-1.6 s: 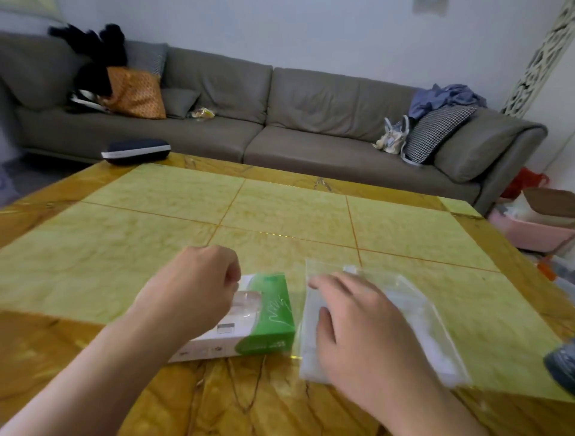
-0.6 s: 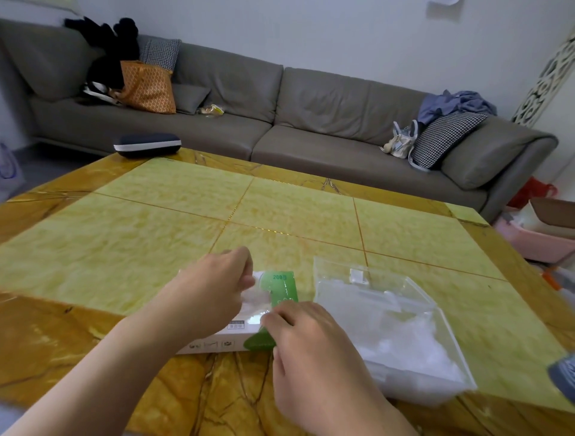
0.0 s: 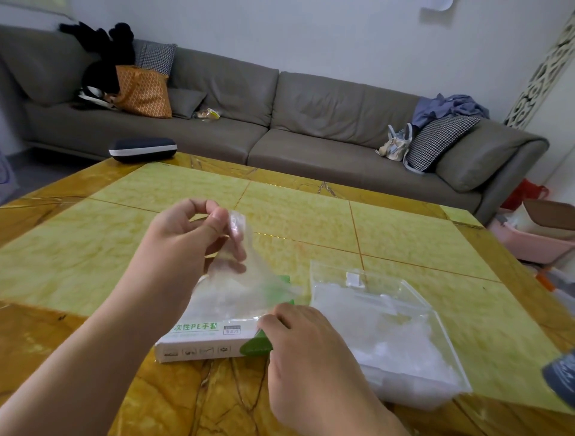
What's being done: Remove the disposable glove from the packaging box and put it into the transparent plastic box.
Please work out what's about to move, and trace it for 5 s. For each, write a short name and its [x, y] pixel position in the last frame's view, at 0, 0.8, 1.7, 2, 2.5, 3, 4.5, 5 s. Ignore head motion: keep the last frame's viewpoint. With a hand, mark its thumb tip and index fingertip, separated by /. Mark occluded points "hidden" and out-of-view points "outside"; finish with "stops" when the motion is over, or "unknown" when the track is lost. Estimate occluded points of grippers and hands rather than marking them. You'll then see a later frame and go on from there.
clear disposable plastic glove: [241, 279] [294, 315] [326, 314] [334, 298] [357, 293] [359, 279] [384, 299] [398, 338]
left hand: [222, 210]/[229, 218] [271, 229]/[290, 224] [304, 282]/[295, 293] [286, 262]/[284, 272] [326, 323]/[325, 309] [340, 287]/[347, 284] [362, 329]/[341, 342] [399, 321]/[407, 327]
right hand: [273, 345]/[251, 311] [299, 295]/[304, 275] [356, 284]/[363, 276] [384, 271]/[387, 273] [403, 268]/[403, 269] [407, 266]/[411, 269] [434, 268]/[433, 278] [423, 308]/[417, 316]

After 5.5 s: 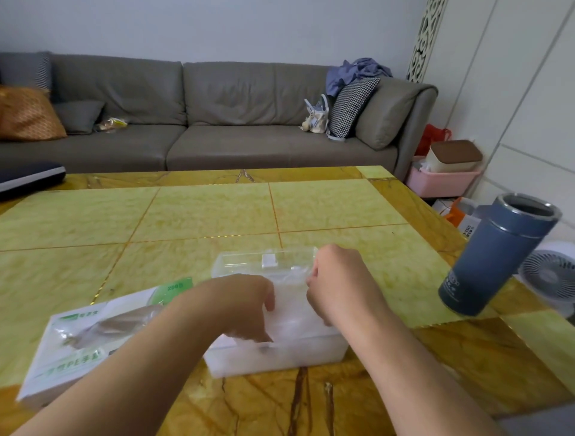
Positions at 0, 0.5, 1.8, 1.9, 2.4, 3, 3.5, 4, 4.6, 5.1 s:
clear disposable plastic glove: [289, 307] [280, 318] [284, 317] [280, 313] [259, 304] hidden hidden hidden hidden hidden
clear disposable plastic glove: hidden hidden hidden hidden hidden hidden [130, 325] [102, 313] [117, 261] [180, 306]
left hand: [272, 341]/[274, 308] [277, 338]/[273, 317] [267, 333]/[256, 311] [255, 322]/[254, 304] [297, 349]/[247, 373] [172, 287]/[170, 293] [97, 339]/[86, 357] [113, 295]/[102, 274] [78, 255]/[93, 249] [136, 261]/[157, 284]
right hand: [330, 284]/[326, 288] [301, 281]/[290, 276] [306, 331]/[298, 288] [300, 327]/[301, 294] [293, 322]/[292, 302] [281, 281]/[281, 271] [179, 388]/[155, 358] [166, 371]/[138, 331] [168, 305]/[166, 278] [241, 237]/[226, 274]

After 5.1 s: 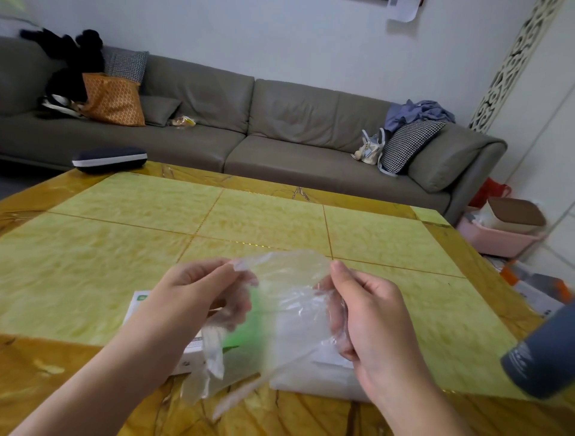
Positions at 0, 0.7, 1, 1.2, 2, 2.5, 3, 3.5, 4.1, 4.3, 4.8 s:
clear disposable plastic glove: [274, 315] [285, 343] [283, 344] [285, 340] [326, 302] [351, 326] [364, 334] [361, 332] [352, 311] [338, 321] [350, 336]
left hand: [246, 263]/[256, 288] [258, 277]/[266, 301] [253, 273]/[268, 292] [252, 264]/[267, 289] [245, 269]/[255, 278] [313, 308]/[336, 310] [358, 332]/[357, 317] [346, 356]/[337, 324] [356, 346]/[369, 358] [342, 348]/[325, 366] [339, 333]/[342, 334]
right hand: [337, 262]/[319, 294] [326, 272]/[315, 300] [317, 278]/[310, 296] [340, 266]/[324, 283] [398, 267]/[385, 273] [384, 290]/[383, 306] [394, 293]/[397, 314] [390, 292]/[404, 287] [373, 347]/[366, 342] [359, 357]/[362, 341] [353, 358]/[360, 356]

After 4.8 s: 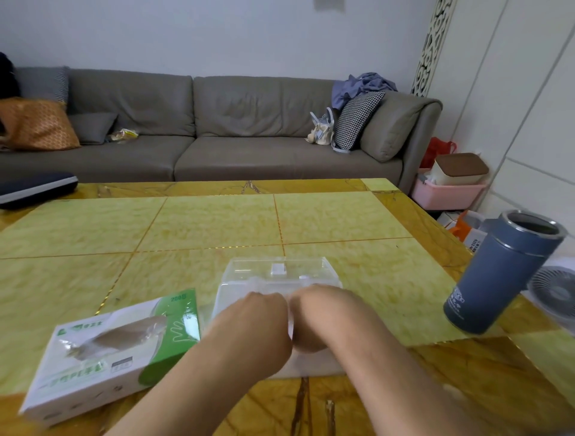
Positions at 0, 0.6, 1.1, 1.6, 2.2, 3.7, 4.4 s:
clear disposable plastic glove: [289, 319] [284, 331] hidden hidden hidden hidden hidden
clear disposable plastic glove: hidden hidden hidden [137, 334] [118, 327] [167, 309] [196, 323]
left hand: [274, 319]/[279, 320] [252, 334]/[257, 301] [214, 327]/[251, 310] [125, 351]/[109, 375] [112, 311]/[107, 298] [144, 286]/[159, 301] [171, 310]/[161, 327]
right hand: [297, 339]/[304, 336] [316, 340]/[300, 324] [309, 306]/[288, 302] [156, 403]/[147, 387] [151, 394]/[127, 352] [214, 265]/[212, 284] [257, 244]/[245, 271]

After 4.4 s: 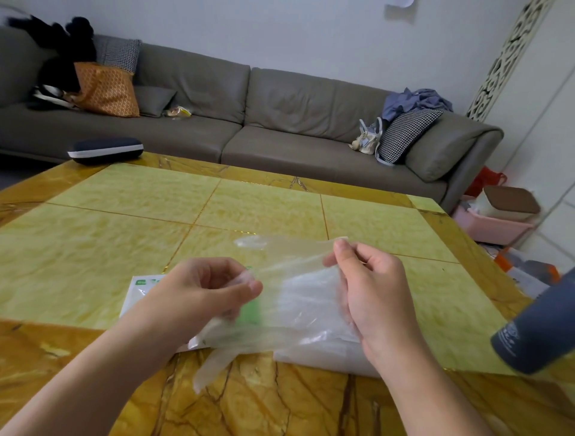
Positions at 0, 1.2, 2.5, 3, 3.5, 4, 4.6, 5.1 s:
clear disposable plastic glove: [283, 301] [322, 273] [282, 331] [311, 296] [356, 309] [358, 317] [349, 323] [341, 329]
left hand: [267, 285]/[251, 299] [278, 281]/[274, 296] [274, 269]/[272, 265] [239, 238]/[251, 243] [325, 307]/[339, 309] [333, 337]/[340, 311] [345, 352]/[346, 317] [326, 338]/[331, 287]
right hand: [345, 240]/[328, 264] [386, 245]/[365, 261] [329, 251]/[317, 275] [381, 241]/[366, 263] [382, 269]/[397, 299] [388, 286]/[407, 297] [382, 337]/[387, 332] [367, 343]/[359, 331]

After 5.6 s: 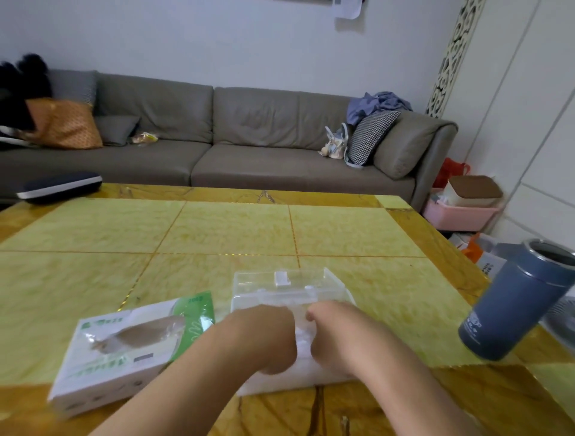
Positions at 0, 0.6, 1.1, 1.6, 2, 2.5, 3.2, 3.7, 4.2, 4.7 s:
clear disposable plastic glove: hidden hidden [162, 333] [149, 325] [139, 267] [180, 309] [231, 335] [207, 303] [179, 299] [175, 258]
left hand: [275, 336]/[280, 332] [144, 336]/[153, 337] [145, 348]/[147, 364] [137, 310]/[143, 309] [110, 254]/[120, 254] [164, 293]/[183, 303] [176, 300]/[195, 305] [175, 280]/[185, 286] [141, 267]/[155, 275] [149, 254]/[161, 259]
right hand: [329, 337]/[310, 322] [186, 373]/[172, 349] [187, 374]/[169, 352] [186, 371]/[172, 348] [180, 368]/[168, 339] [226, 264]/[246, 238] [261, 274]/[268, 287] [246, 296]/[249, 302] [241, 322]/[245, 319] [252, 254]/[234, 283]

